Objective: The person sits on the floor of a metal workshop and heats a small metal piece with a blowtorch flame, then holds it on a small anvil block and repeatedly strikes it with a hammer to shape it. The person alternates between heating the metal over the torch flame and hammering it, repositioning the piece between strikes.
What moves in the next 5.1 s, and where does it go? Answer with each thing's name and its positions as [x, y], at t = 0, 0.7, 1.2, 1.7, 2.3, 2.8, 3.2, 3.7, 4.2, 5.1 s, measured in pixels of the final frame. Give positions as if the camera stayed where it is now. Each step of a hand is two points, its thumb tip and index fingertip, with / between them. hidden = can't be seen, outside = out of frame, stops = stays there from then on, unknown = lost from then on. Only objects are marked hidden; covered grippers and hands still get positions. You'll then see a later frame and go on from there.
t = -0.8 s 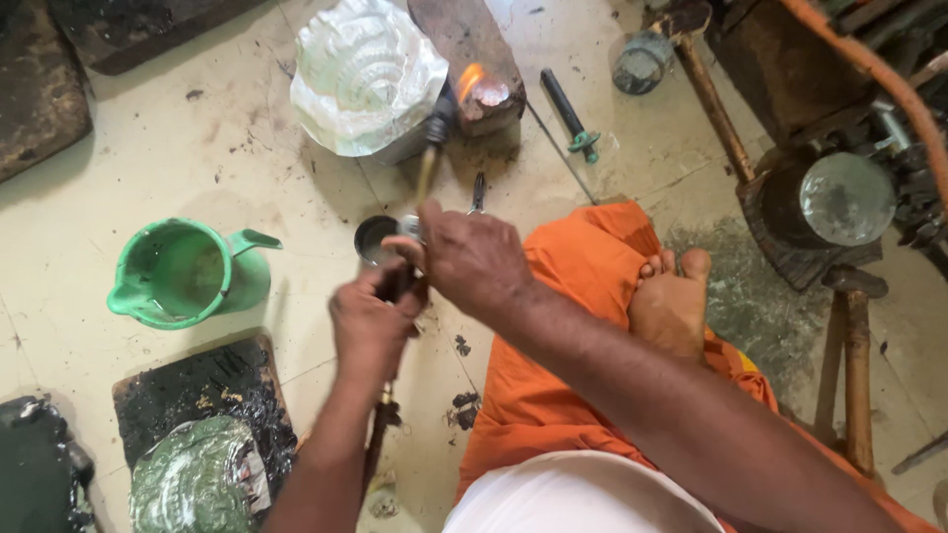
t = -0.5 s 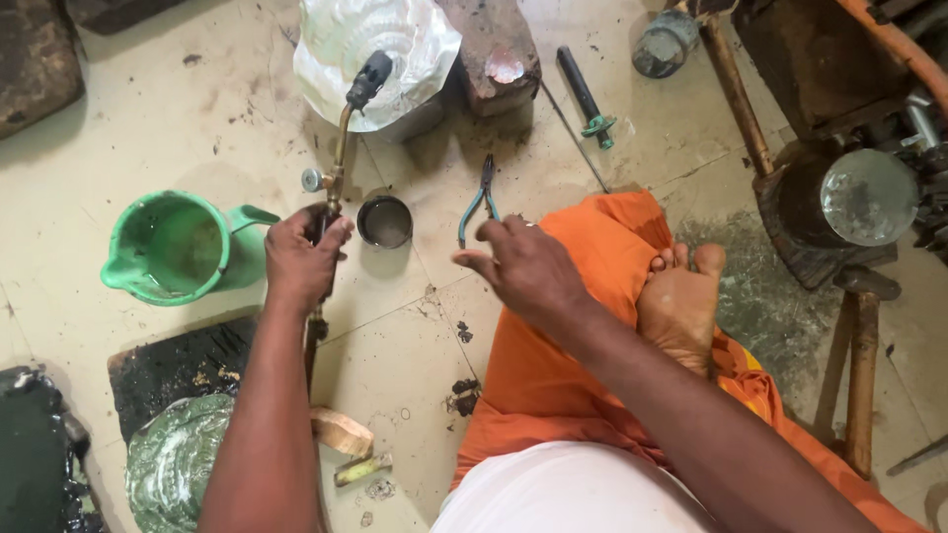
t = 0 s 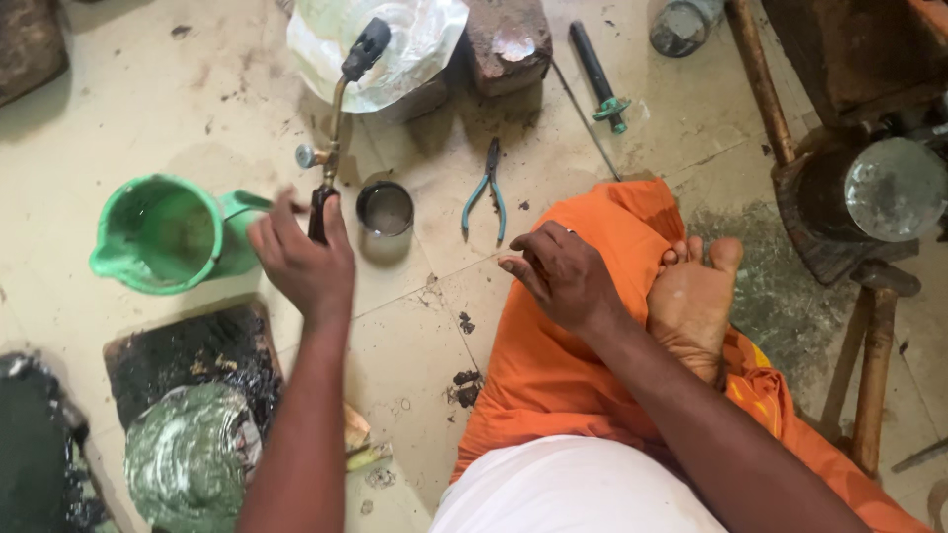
gas blowtorch: [326, 190] [333, 217] stops
blue-handled pliers: [486, 192] [514, 164] [540, 121] [548, 108] [584, 80] [861, 144] outside outside [942, 215] outside
small flat silver metal piece: [512, 46] [512, 46] [512, 46] [516, 46] [520, 43] [723, 89] [923, 209] [882, 206] [889, 199] [881, 236]
short wooden-handled hammer: [877, 355] [877, 355] [877, 355] [877, 355] [877, 355] [877, 355] [862, 326] outside outside outside
round steel anvil on a dark base: [880, 192] [880, 192] [880, 192] [880, 192] [880, 192] [880, 192] [880, 192] [880, 192] [898, 197] [853, 247]
left hand: [347, 205]/[308, 187] [495, 197]/[492, 199] [507, 144]/[510, 151] [515, 130]/[520, 144] [518, 94]/[514, 125] [638, 137]/[612, 153] [820, 219]/[795, 209] [777, 218]/[746, 215] [775, 227]/[750, 223] [757, 253]/[733, 247]
right hand: [505, 260]/[521, 249] [713, 321]/[716, 322] [707, 319]/[712, 319] [709, 317]/[714, 319] [701, 320]/[706, 318] [842, 348]/[863, 342] [824, 367]/[852, 348] [878, 350]/[850, 343] outside/[938, 229] [861, 315]/[861, 302]

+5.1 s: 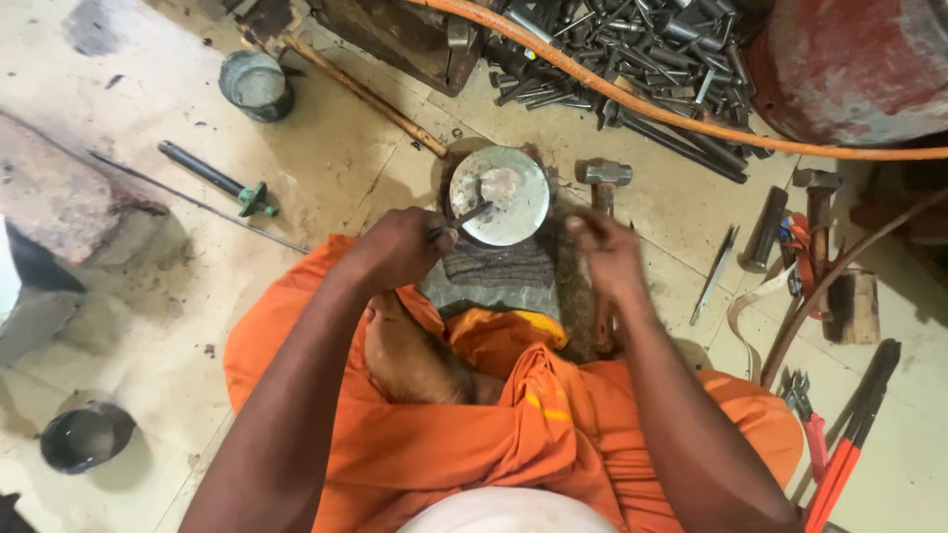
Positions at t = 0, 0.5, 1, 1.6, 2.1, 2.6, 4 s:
blue-handled pliers: [455, 224] [475, 220] [479, 218] [354, 118] [474, 206] [491, 216] [496, 208]
small flat silver metal piece: [499, 184] [508, 183] [508, 183] [358, 24] [500, 168] [506, 185] [509, 178]
short wooden-handled hammer: [603, 237] [612, 251] [613, 252] [611, 239] [608, 219] [533, 251] [530, 240]
left hand: [450, 242]/[437, 244] [480, 231]/[459, 233] [484, 233]/[466, 241] [372, 136]/[357, 150] [469, 224]/[457, 223] [491, 233]/[494, 235] [495, 228]/[496, 238]
right hand: [580, 224]/[580, 209] [585, 236]/[584, 235] [592, 229]/[588, 241] outside [598, 222]/[598, 219] [550, 247]/[562, 238] [603, 229]/[598, 246]

